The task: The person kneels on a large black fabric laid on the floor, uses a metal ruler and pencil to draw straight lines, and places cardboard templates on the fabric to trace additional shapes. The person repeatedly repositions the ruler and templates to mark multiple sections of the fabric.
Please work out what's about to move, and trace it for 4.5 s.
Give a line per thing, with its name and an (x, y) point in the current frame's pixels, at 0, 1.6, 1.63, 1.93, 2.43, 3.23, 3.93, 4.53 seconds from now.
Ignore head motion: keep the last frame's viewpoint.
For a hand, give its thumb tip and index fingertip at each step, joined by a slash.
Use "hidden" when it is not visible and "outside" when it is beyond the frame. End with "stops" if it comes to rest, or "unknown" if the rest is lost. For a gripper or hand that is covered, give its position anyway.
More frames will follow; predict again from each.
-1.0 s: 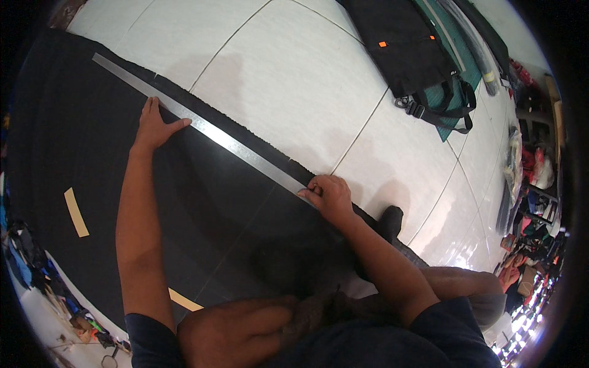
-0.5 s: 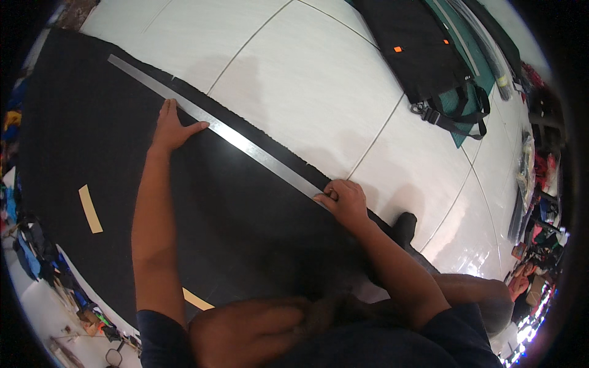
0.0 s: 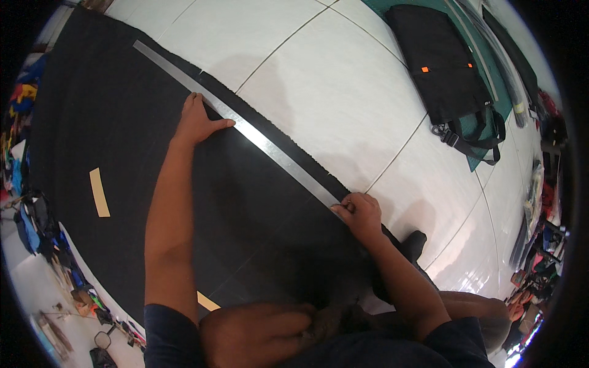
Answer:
long metal ruler: (239, 124) (229, 116) (229, 117) (229, 114) (241, 119) (244, 122) (239, 116) (195, 158)
small marking pencil: hidden (200, 77) (200, 77) (199, 76) (268, 130) (285, 146) (326, 176) hidden
left hand: (232, 124)/(197, 94) (240, 132)/(209, 99) (240, 131)/(209, 99) (240, 129)/(207, 98) (239, 127)/(207, 95) (235, 126)/(204, 96) (238, 128)/(204, 90) (210, 152)/(177, 135)
right hand: (333, 209)/(346, 207) (199, 74)/(202, 70) (199, 74)/(202, 71) (199, 75)/(201, 72) (277, 136)/(272, 131) (293, 150)/(290, 145) (327, 174)/(324, 167) (322, 218)/(328, 207)

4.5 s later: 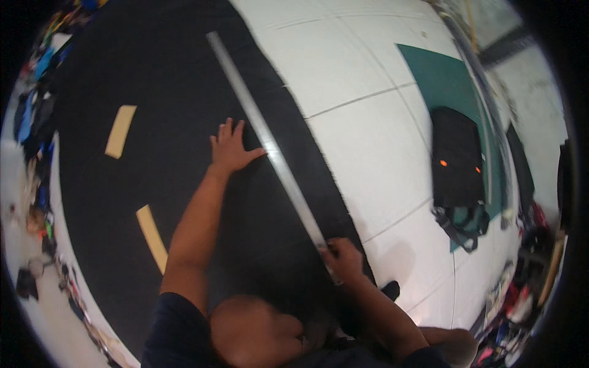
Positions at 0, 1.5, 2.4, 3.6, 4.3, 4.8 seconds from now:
long metal ruler: (271, 151) (280, 160) (280, 160) (280, 160) (277, 164) (277, 154)
long tan cardboard template: (154, 240) (171, 266) (372, 136) (324, 249) (356, 256) (332, 276)
small marking pencil: hidden (371, 196) (359, 177) hidden hidden hidden
left hand: (255, 154)/(233, 124) (182, 270)/(171, 272) (294, 183)/(295, 159) (298, 194)/(305, 185) (278, 166)/(262, 141) (275, 157)/(257, 120)
right hand: (325, 249)/(332, 241) (370, 196)/(370, 199) (353, 171)/(350, 174) (330, 207)/(325, 192) (345, 230)/(342, 231) (328, 263)/(329, 257)

